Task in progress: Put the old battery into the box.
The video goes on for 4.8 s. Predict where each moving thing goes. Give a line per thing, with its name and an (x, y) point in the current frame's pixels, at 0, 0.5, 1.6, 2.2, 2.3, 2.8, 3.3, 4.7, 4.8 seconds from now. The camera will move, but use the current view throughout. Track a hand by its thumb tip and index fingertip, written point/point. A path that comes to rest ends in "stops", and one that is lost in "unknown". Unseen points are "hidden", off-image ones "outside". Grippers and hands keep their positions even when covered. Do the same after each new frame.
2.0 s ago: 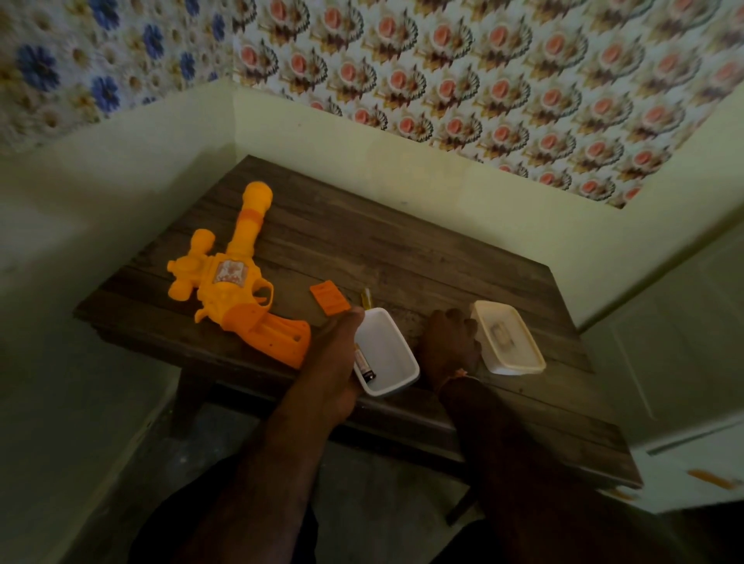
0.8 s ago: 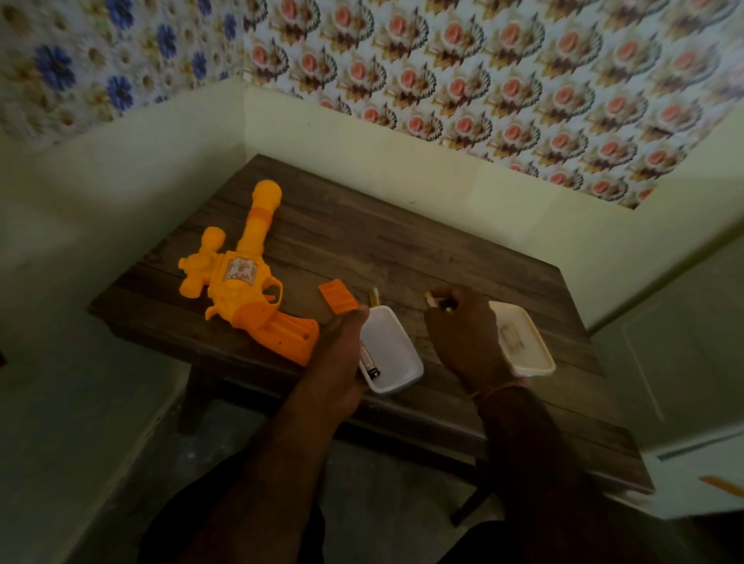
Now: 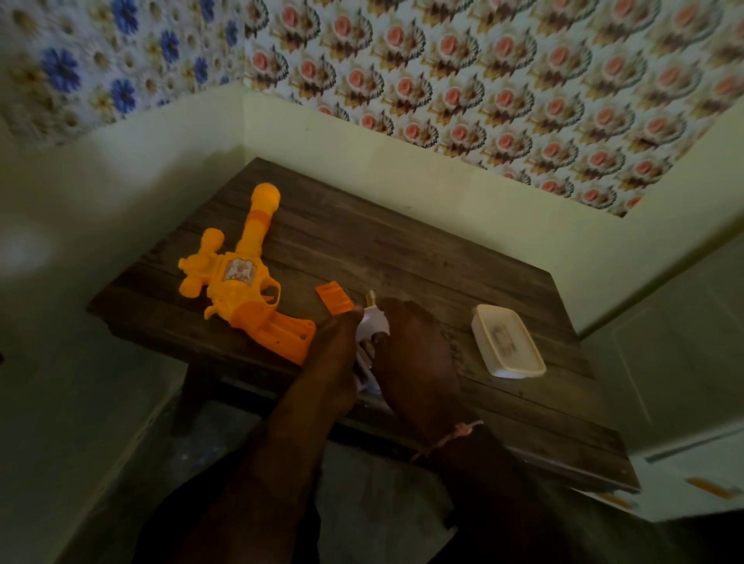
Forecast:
small white plastic box: (371, 343) (389, 347) (418, 338) (384, 340) (385, 340) (391, 347) (392, 349) (398, 355) (402, 358)
blue-rimmed lid: hidden hidden (389, 334) (382, 333) (384, 333) (390, 338) (392, 345) (399, 351) (404, 354)
black and copper AA battery: (375, 359) (381, 357) hidden hidden hidden hidden (385, 362) (391, 367) (395, 369)
black and copper AA battery: (369, 348) (394, 354) (421, 349) hidden hidden hidden (397, 361) (403, 368) (407, 370)
left hand: (360, 313)/(377, 322) (361, 309)/(385, 321) (396, 325)/(374, 295) (390, 321)/(363, 291) (393, 321)/(360, 282) (376, 311)/(370, 301) (363, 305)/(376, 315) (376, 301)/(385, 323) (381, 303)/(387, 318)
right hand: (371, 332)/(377, 303) (411, 346)/(408, 346) (434, 345)/(436, 346) (413, 330)/(399, 340) (413, 325)/(401, 335) (422, 325)/(404, 332) (423, 327)/(406, 335) (424, 322)/(397, 343) (428, 325)/(401, 345)

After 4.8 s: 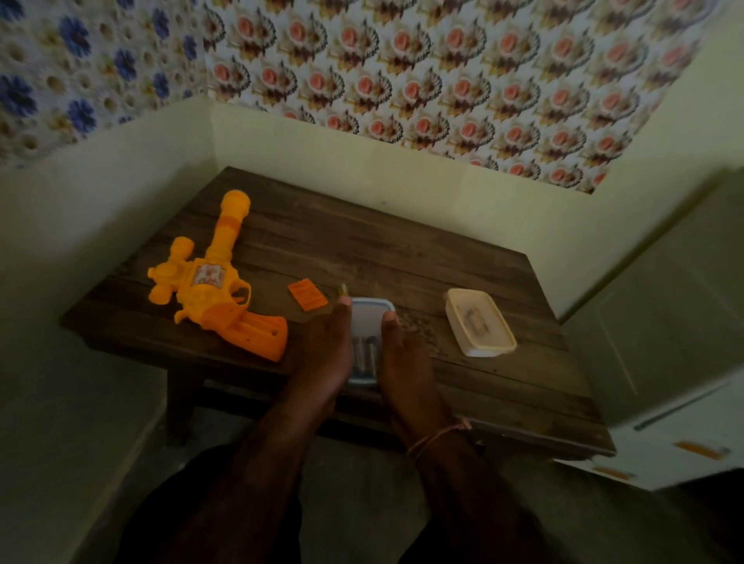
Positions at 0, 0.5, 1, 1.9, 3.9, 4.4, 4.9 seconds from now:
small white plastic box: (366, 343) (378, 338) (402, 303) stops
blue-rimmed lid: (366, 338) (378, 334) (403, 296) stops
larger white plastic box: (478, 327) (478, 327) (478, 327) (454, 314) hidden hidden (332, 343)
translucent cream lid: (481, 320) (481, 320) (481, 320) (456, 307) hidden hidden (445, 312)
black and copper AA battery: (359, 354) (371, 349) (400, 306) hidden hidden hidden hidden
black and copper AA battery: (371, 354) (383, 349) (409, 306) hidden hidden hidden hidden
left hand: (341, 292)/(351, 306) (348, 295)/(365, 321) (344, 262)/(355, 291) (350, 289)/(368, 307) unknown
right hand: (387, 308)/(363, 330) (392, 336)/(399, 329) (414, 296)/(418, 306) (437, 334)/(472, 305) unknown

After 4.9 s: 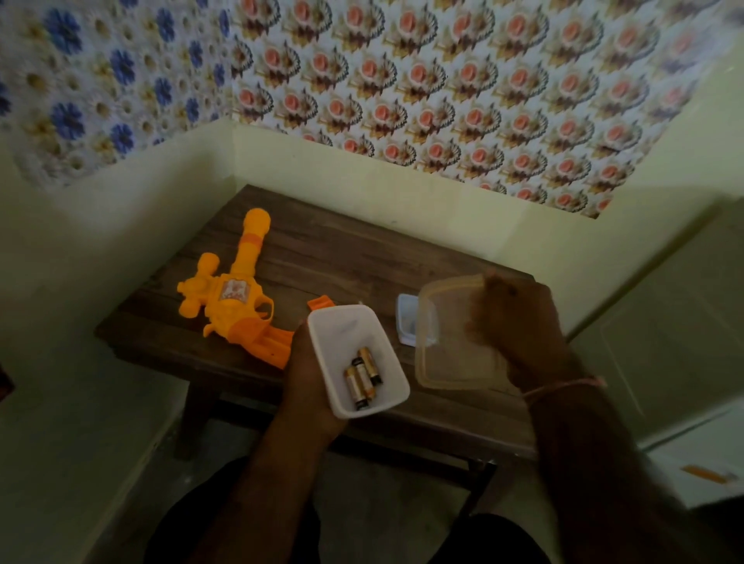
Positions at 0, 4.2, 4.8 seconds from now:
larger white plastic box: (358, 361) (364, 351) (478, 341)
translucent cream lid: (464, 333) (521, 349) (521, 349)
left hand: (343, 318)/(369, 317) (326, 321)/(363, 323) (319, 307)/(365, 315)
right hand: (483, 282)/(468, 300) (381, 417)/(378, 404) (480, 371)/(478, 360)

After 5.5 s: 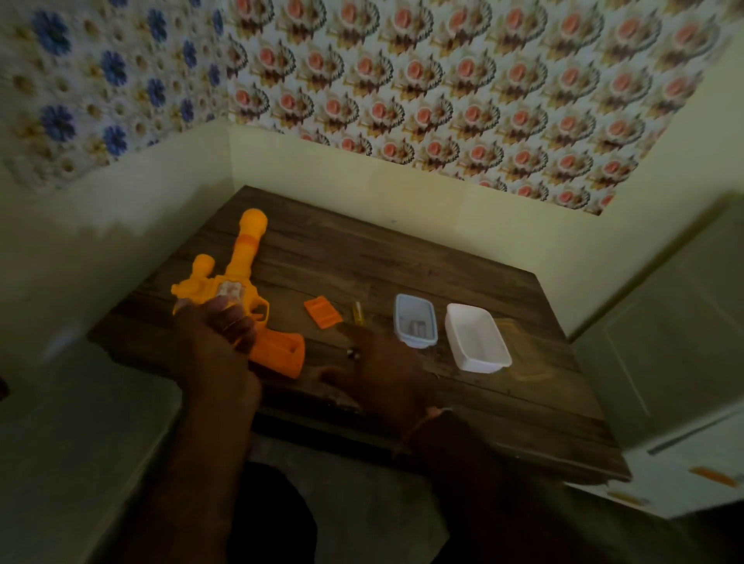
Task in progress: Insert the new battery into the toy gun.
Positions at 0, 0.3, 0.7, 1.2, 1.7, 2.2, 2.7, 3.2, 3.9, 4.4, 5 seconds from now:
orange and yellow toy gun: (229, 300) (229, 300) (225, 302) (231, 280) (248, 300) (261, 294) (285, 293) (293, 293) (289, 294) (298, 301) (273, 297)
copper AA battery with black end: hidden hidden hidden (420, 379) (403, 395) (371, 356) (342, 343) (328, 367) hidden hidden (314, 363)
right hand: (314, 370)/(334, 320) (274, 378)/(303, 335) (275, 366)/(301, 336) (418, 338)/(408, 348) (402, 383)/(399, 368) (378, 350)/(376, 341) (345, 337)/(349, 313) (311, 365)/(304, 344) (302, 363)/(300, 343) (306, 391)/(306, 360) (403, 339)/(381, 343)

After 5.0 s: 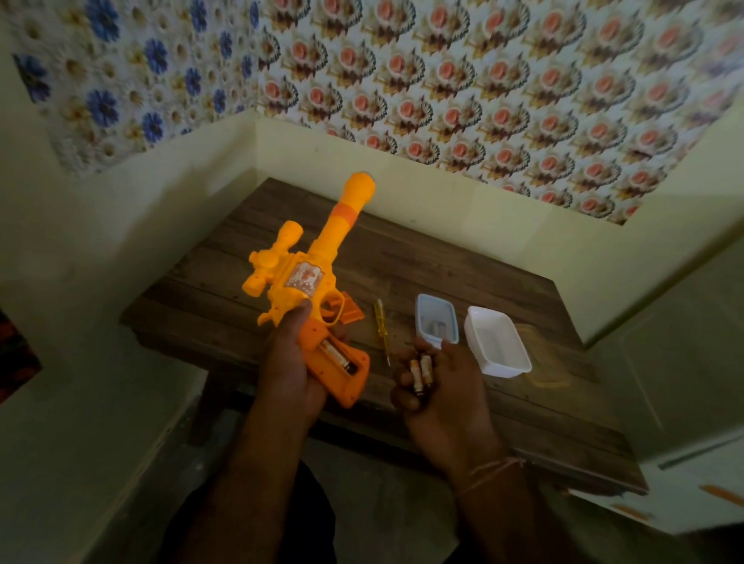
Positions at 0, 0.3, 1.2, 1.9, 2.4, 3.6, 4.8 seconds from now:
copper AA battery with black end: (416, 376) (412, 378) (345, 362) (341, 366) (329, 358) (338, 366) (330, 357)
copper AA battery with black end: (427, 371) (421, 376) hidden hidden hidden (393, 344) (333, 364)
left hand: (311, 302)/(317, 298) (309, 304)/(317, 299) (314, 299)/(332, 307) (315, 303)/(336, 307) (315, 304)/(337, 307) (320, 302)/(336, 304) (308, 301)/(331, 310)
right hand: (430, 339)/(408, 341) (413, 355)/(402, 331) (348, 368)/(348, 350) (335, 372)/(341, 363) (343, 367)/(333, 360) (375, 357)/(388, 329) (349, 382)/(347, 361)

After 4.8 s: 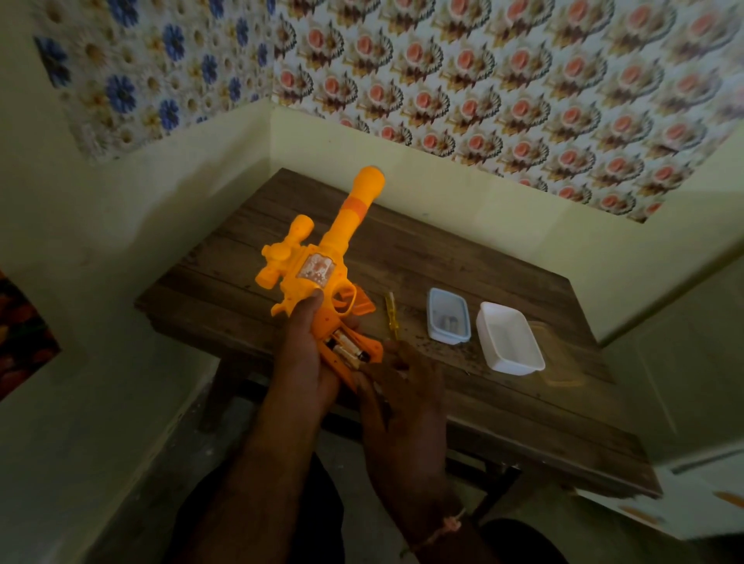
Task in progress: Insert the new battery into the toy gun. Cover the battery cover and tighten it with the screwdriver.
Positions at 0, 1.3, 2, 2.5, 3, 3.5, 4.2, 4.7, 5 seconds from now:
orange and yellow toy gun: (315, 280) (294, 276) (249, 275) (264, 280) (286, 277) (279, 274) (277, 274) (279, 273) (284, 272)
orange battery cover: (362, 302) (362, 302) (347, 291) (340, 286) (325, 336) (314, 340) (320, 330) stops
copper AA battery with black end: (350, 345) (338, 339) (299, 328) (312, 333) hidden hidden hidden hidden hidden
copper AA battery with black end: (342, 349) (333, 343) (296, 335) (309, 339) hidden hidden hidden hidden hidden
copper AA battery with black end: (345, 355) (330, 348) (295, 340) (307, 344) hidden hidden hidden hidden hidden
left hand: (321, 292)/(343, 301) (305, 285)/(329, 288) (258, 284)/(278, 283) (274, 286)/(296, 287) (295, 287)/(323, 293) (290, 287)/(323, 291) (294, 288)/(318, 284) (297, 287)/(319, 283) (302, 286)/(323, 282)
right hand: (361, 374)/(359, 352) (351, 383)/(344, 349) (345, 305)/(352, 290) (352, 288)/(344, 269) (341, 335)/(331, 331) (306, 353)/(316, 325) (321, 347)/(331, 322) (326, 344)/(337, 325) (330, 351)/(336, 331)

